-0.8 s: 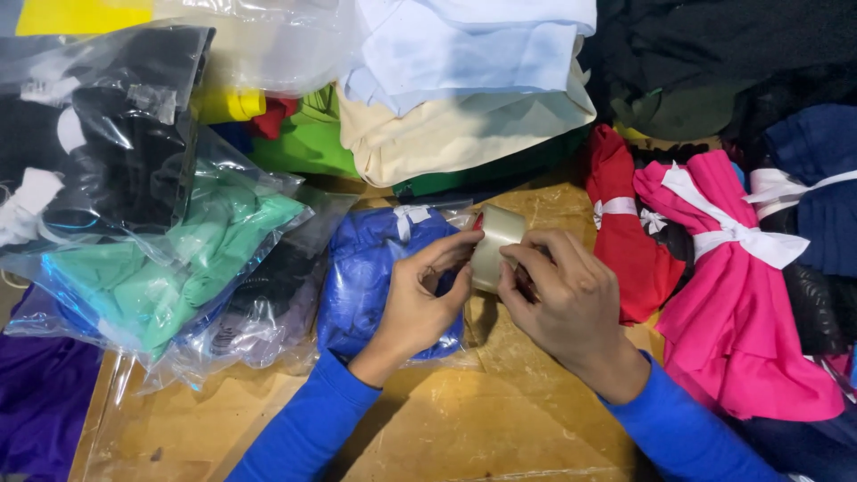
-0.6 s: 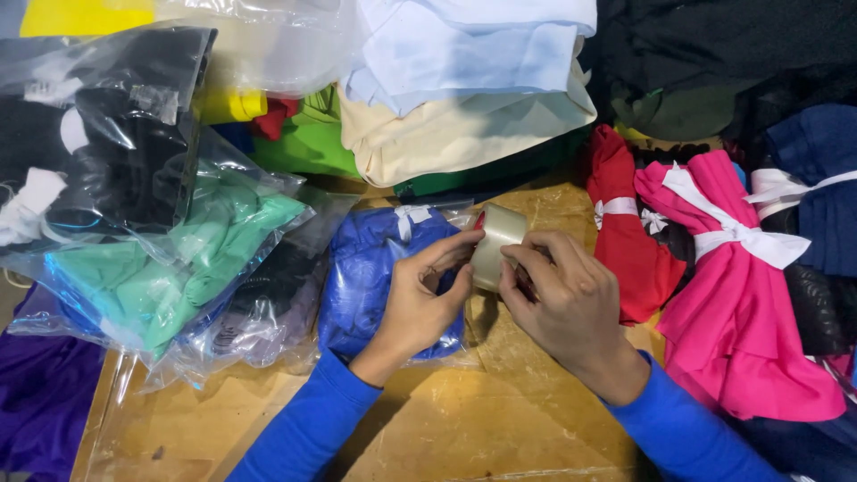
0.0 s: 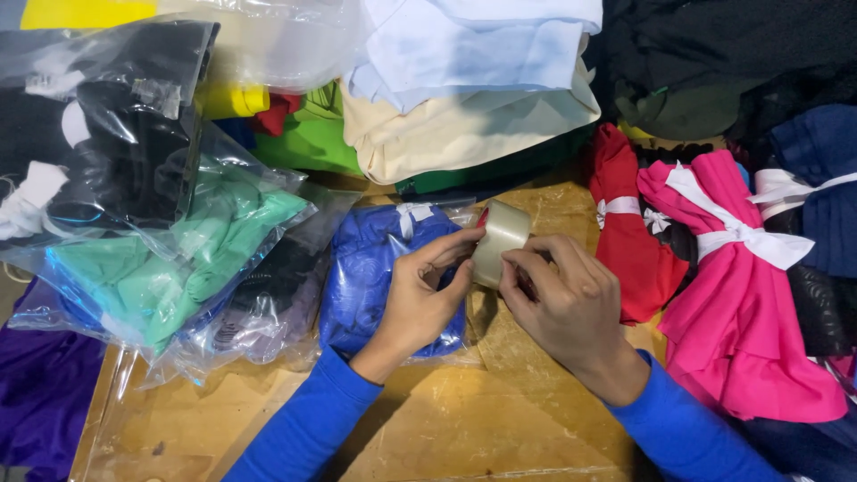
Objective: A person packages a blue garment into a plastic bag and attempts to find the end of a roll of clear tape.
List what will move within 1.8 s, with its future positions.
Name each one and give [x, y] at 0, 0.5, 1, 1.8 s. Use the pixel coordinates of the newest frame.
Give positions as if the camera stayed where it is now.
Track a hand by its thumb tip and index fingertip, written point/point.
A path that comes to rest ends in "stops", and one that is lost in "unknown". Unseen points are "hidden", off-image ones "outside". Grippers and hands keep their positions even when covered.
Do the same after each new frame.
roll of clear tape: [501, 245] [499, 241] [500, 245] [500, 283]
left hand: [474, 265]/[487, 227] [472, 262]/[481, 222] [473, 263]/[484, 225] [464, 262]/[477, 250]
right hand: [513, 260]/[511, 259] [510, 262]/[509, 242] [507, 262]/[509, 265] [500, 314]/[486, 248]

